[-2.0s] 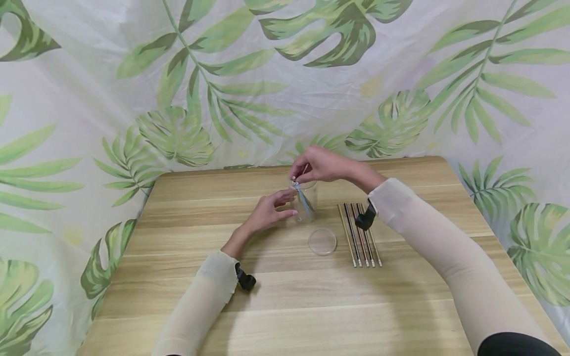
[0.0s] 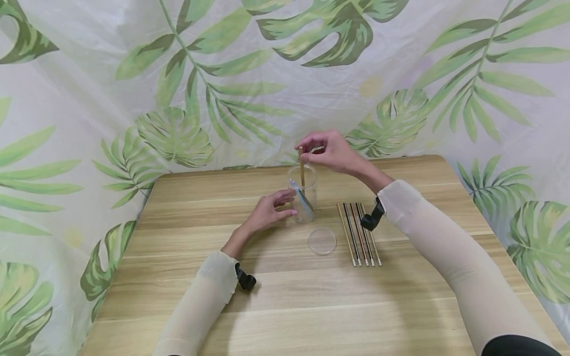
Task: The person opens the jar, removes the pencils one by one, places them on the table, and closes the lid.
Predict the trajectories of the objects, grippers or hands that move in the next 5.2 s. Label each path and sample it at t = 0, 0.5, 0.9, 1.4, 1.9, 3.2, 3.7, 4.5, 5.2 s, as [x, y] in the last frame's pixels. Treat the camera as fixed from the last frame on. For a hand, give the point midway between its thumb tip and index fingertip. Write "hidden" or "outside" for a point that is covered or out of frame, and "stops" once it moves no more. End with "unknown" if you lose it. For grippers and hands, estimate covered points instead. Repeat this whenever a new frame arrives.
yellow pencil: [303, 176] [306, 169] [310, 160] [319, 151] [334, 140] [376, 184] [385, 205] [383, 229] [379, 232]
right hand: [288, 155] [294, 145] [301, 135] [316, 123] [338, 112] [364, 161] [368, 179] [365, 200] [359, 204]

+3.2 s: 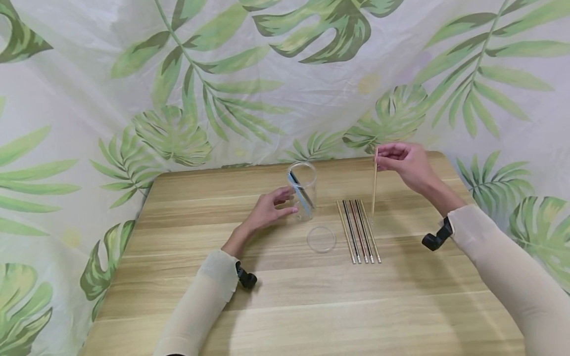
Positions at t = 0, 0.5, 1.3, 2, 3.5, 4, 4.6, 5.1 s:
yellow pencil: [375, 181] [384, 202] [382, 226] [379, 230] stops
right hand: [362, 158] [367, 176] [364, 197] [358, 202] [355, 203] [356, 203] [357, 199] [349, 182]

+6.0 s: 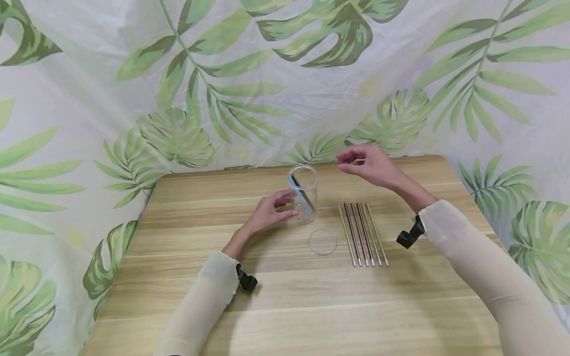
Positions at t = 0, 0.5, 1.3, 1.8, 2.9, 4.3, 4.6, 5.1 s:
black striped pencil: [303, 192] [303, 192] [303, 192] [303, 192] [303, 196] [300, 189] [301, 185] [303, 178]
right hand: [326, 164] [307, 164] [289, 175] [285, 178] [284, 184] [283, 169] [285, 163] [289, 156]

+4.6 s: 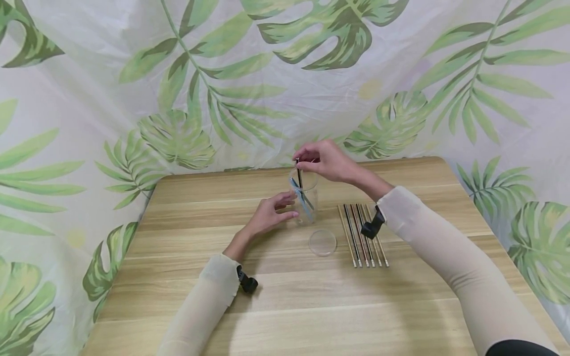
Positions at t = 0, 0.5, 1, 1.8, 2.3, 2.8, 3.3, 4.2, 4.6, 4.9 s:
black striped pencil: [301, 186] [303, 179] [305, 170] [313, 156] [326, 141] [345, 143] [363, 160] [380, 199] [385, 214] [386, 225]
right hand: [285, 165] [290, 157] [295, 145] [310, 127] [330, 111] [347, 111] [357, 127] [361, 169] [363, 185] [364, 195]

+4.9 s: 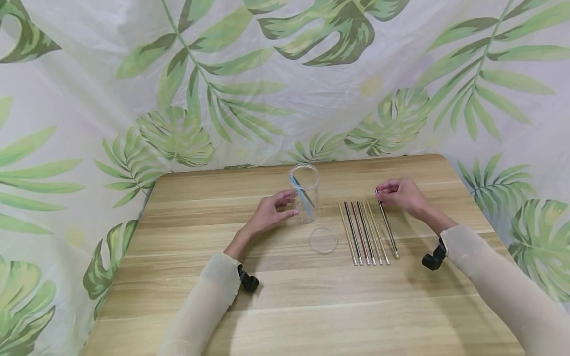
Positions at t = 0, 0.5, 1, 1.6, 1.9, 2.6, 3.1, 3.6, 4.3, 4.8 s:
right hand: [365, 193] [364, 200] [362, 203] [361, 204] [361, 204] [361, 205] [363, 200] [351, 178] [327, 168] [314, 166]

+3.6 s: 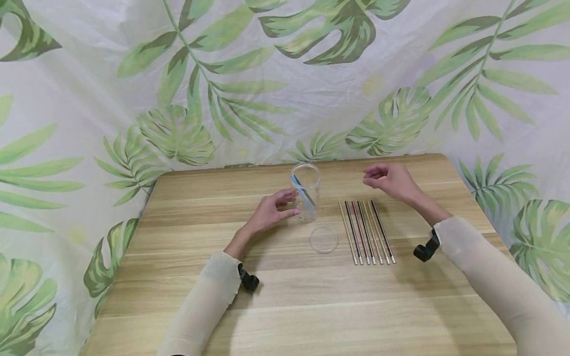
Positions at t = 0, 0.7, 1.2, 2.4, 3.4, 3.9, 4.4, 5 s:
right hand: [352, 178] [328, 167] [315, 165] [291, 174] [286, 182] [286, 182] [286, 181] [286, 174]

